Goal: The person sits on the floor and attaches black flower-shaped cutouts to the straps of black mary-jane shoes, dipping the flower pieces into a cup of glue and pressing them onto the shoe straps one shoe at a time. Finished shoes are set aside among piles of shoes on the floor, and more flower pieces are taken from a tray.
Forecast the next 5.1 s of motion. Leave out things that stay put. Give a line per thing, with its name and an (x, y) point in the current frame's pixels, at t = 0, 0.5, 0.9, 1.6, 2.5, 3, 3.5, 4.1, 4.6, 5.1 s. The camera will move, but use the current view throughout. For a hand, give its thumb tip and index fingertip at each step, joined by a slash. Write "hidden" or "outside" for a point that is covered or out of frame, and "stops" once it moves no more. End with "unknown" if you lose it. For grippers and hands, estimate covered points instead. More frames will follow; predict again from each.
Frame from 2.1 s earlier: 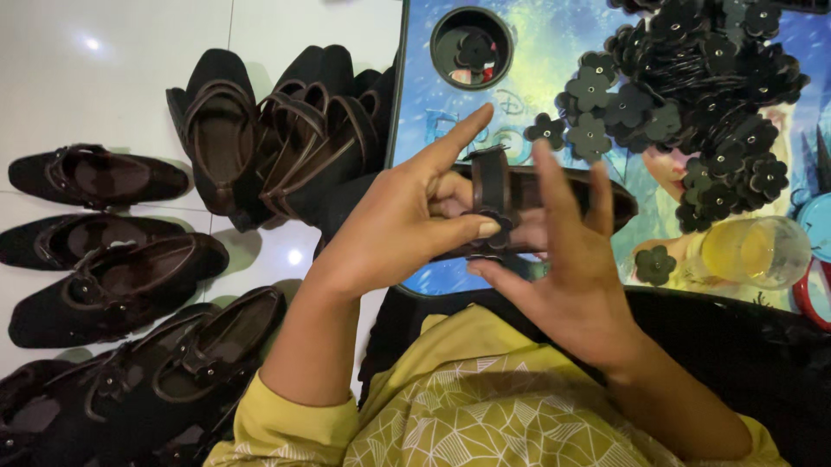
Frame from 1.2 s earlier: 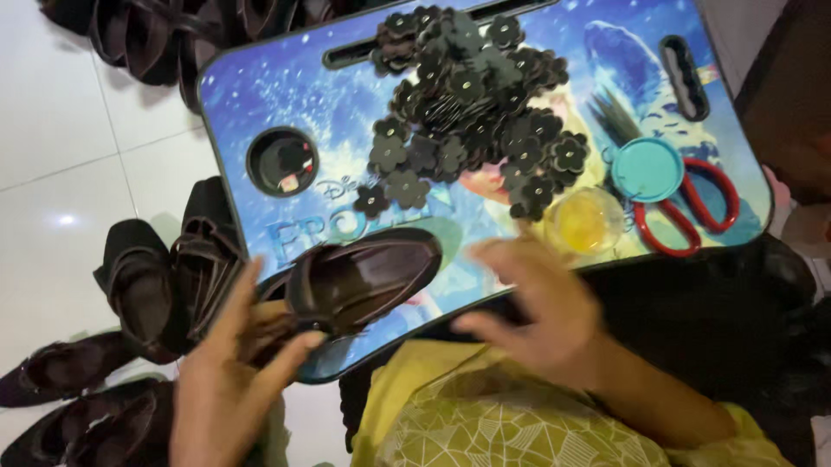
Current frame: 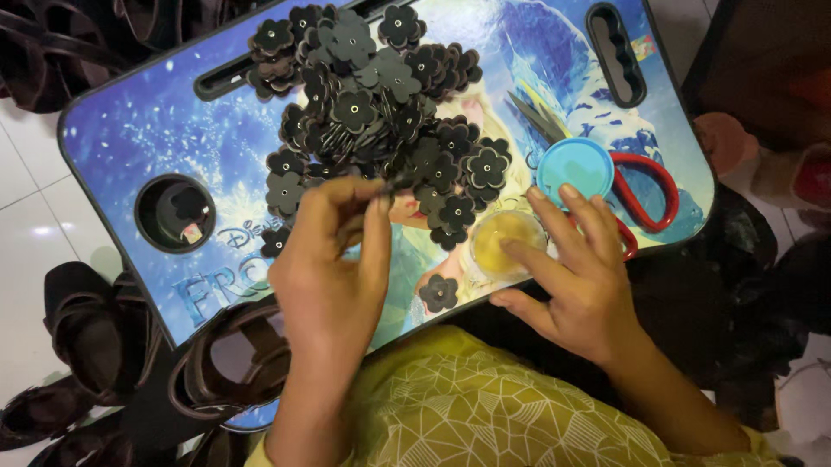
black flower cutout: (387, 192) (444, 308) (432, 320) (461, 336) (429, 332) (430, 332) (443, 337) (448, 339) (429, 347) (359, 418)
left hand: (382, 207)/(368, 191) (431, 316)/(410, 274) (418, 328)/(395, 276) (438, 356)/(414, 285) (401, 345)/(377, 281) (403, 344)/(382, 283) (415, 352)/(394, 283) (423, 359)/(398, 283) (402, 365)/(374, 287) (330, 440)/(303, 345)
right hand: (493, 297)/(508, 244) (479, 317)/(501, 266) (482, 355)/(511, 314) (491, 361)/(465, 341) (488, 340)/(493, 310) (466, 343)/(501, 324) (484, 373)/(464, 352) (482, 362)/(444, 342) (484, 372)/(446, 360) (391, 405)/(373, 409)

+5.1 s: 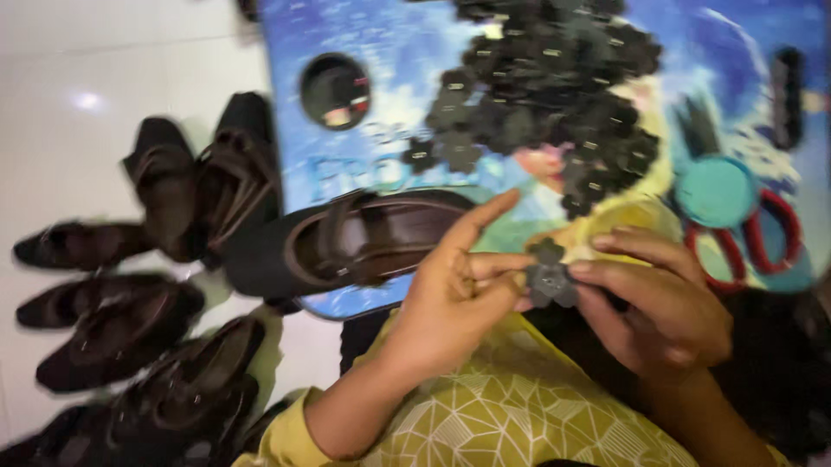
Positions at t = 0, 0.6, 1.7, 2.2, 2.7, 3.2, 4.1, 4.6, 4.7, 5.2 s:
black mary-jane shoe with flowers: (348, 243) (350, 228) (317, 277) (321, 284) (319, 285) (322, 279) (331, 246) (333, 247) (333, 247) (324, 246)
black flower cutout: (551, 275) (344, 252) (267, 339) (271, 356) (266, 354) (272, 344) (277, 302) (275, 295) (273, 293) (251, 294)
left hand: (516, 285)/(511, 196) (254, 216)/(226, 166) (254, 349)/(204, 262) (264, 354)/(218, 270) (265, 348)/(218, 268) (271, 342)/(242, 268) (272, 264)/(258, 211) (254, 240)/(258, 199) (244, 234)/(259, 198) (222, 269)/(213, 204)
right hand: (575, 279)/(586, 262) (370, 247)/(366, 164) (297, 337)/(314, 259) (293, 354)/(301, 284) (286, 354)/(290, 280) (297, 343)/(301, 263) (263, 316)/(263, 212) (282, 342)/(267, 212) (281, 332)/(256, 215) (281, 314)/(273, 207)

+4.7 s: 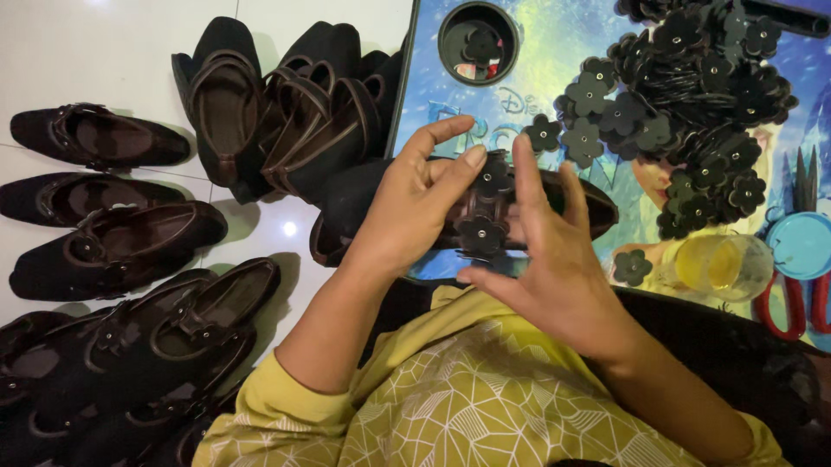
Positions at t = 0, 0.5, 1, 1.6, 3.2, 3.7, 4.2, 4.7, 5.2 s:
black mary-jane shoe with flowers: (474, 208) (470, 208) (463, 206) (466, 204) (103, 120) (1, 169) outside stops
black flower cutout: (480, 233) (468, 228) (476, 220) (464, 216) hidden hidden hidden hidden hidden
left hand: (478, 160)/(474, 128) (461, 190)/(434, 118) (471, 223)/(422, 116) (421, 220)/(379, 137) outside unknown
right hand: (467, 279)/(528, 139) (477, 259)/(560, 135) (475, 180)/(455, 132) (547, 187)/(599, 73) (330, 133)/(349, 37) (308, 132)/(305, 39) (280, 138)/(269, 59) (315, 125)/(327, 45) (314, 127)/(323, 51)

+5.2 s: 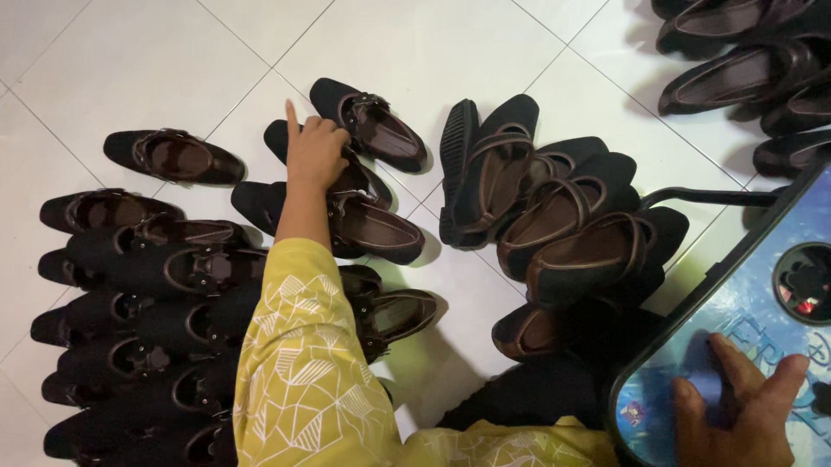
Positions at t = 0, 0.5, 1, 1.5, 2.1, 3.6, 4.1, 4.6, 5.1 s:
plain black mary-jane shoe: (496, 169) (496, 169) (496, 169) (469, 176) (649, 261) (681, 309) stops
blue Frozen lap table: (779, 350) (779, 350) (779, 350) (779, 350) (779, 350) outside outside outside outside
left hand: (353, 148)/(358, 132) (347, 125)/(347, 132) (412, 125)/(409, 102) (520, 261)/(513, 236) outside outside outside/(774, 402) outside/(780, 431) outside
right hand: (682, 386)/(784, 356) (679, 365)/(734, 346) (680, 389)/(750, 352) outside outside outside outside outside outside

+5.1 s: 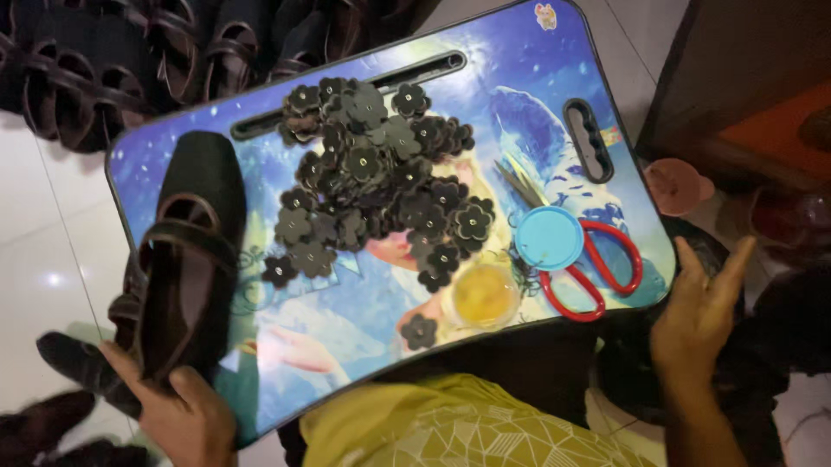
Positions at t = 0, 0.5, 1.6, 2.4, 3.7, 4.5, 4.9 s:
black flower cutout: hidden hidden hidden hidden hidden (257, 300) (274, 309)
blue Frozen lap table: (390, 221) (438, 191) (303, 229) stops
clear plastic cup of yellow glue: (484, 297) (484, 297) (484, 297) (510, 273) (451, 283) (364, 283) (364, 283)
left hand: (182, 355)/(98, 343) (232, 313)/(141, 301) (366, 291)/(353, 252) (282, 265)/(252, 241) (214, 264)/(205, 255) (248, 319)/(227, 315) (261, 320)/(251, 291)
right hand: (695, 269)/(749, 246) (720, 249)/outside (406, 335)/(421, 280) (449, 305)/(457, 257) (408, 326)/(432, 218) (343, 341)/(352, 275) (338, 342)/(353, 285)

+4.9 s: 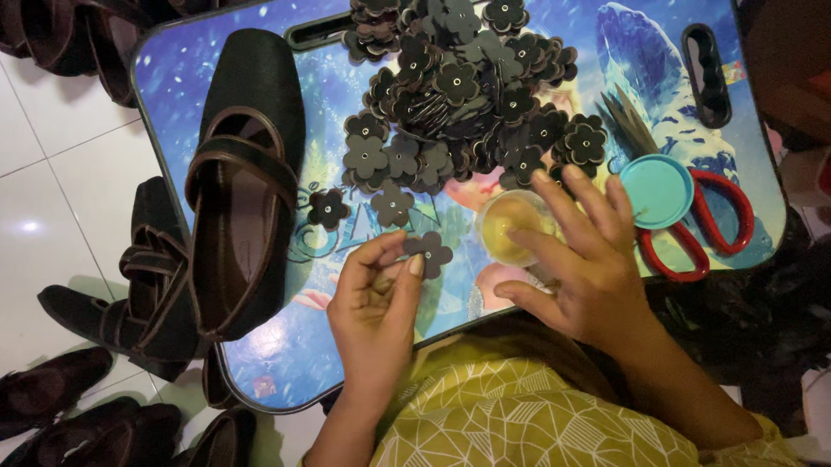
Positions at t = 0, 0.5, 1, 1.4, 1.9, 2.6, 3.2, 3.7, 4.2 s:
black flower cutout: (427, 254) (443, 258) (478, 275) (475, 286) (474, 288) (447, 290) (449, 289) (465, 291) (450, 289)
left hand: (417, 266)/(400, 236) (429, 269)/(415, 236) (458, 295)/(446, 248) (452, 302)/(432, 243) (447, 304)/(421, 243) (423, 306)/(406, 257) (426, 304)/(410, 257) (444, 307)/(427, 255) (428, 305)/(409, 256)
right hand: (498, 289)/(518, 232) (504, 311)/(542, 270) (520, 293)/(493, 278) (517, 295)/(489, 281) (509, 318)/(479, 307) (487, 286)/(529, 262) (499, 314)/(550, 288) (507, 316)/(474, 290) (519, 290)/(529, 249)

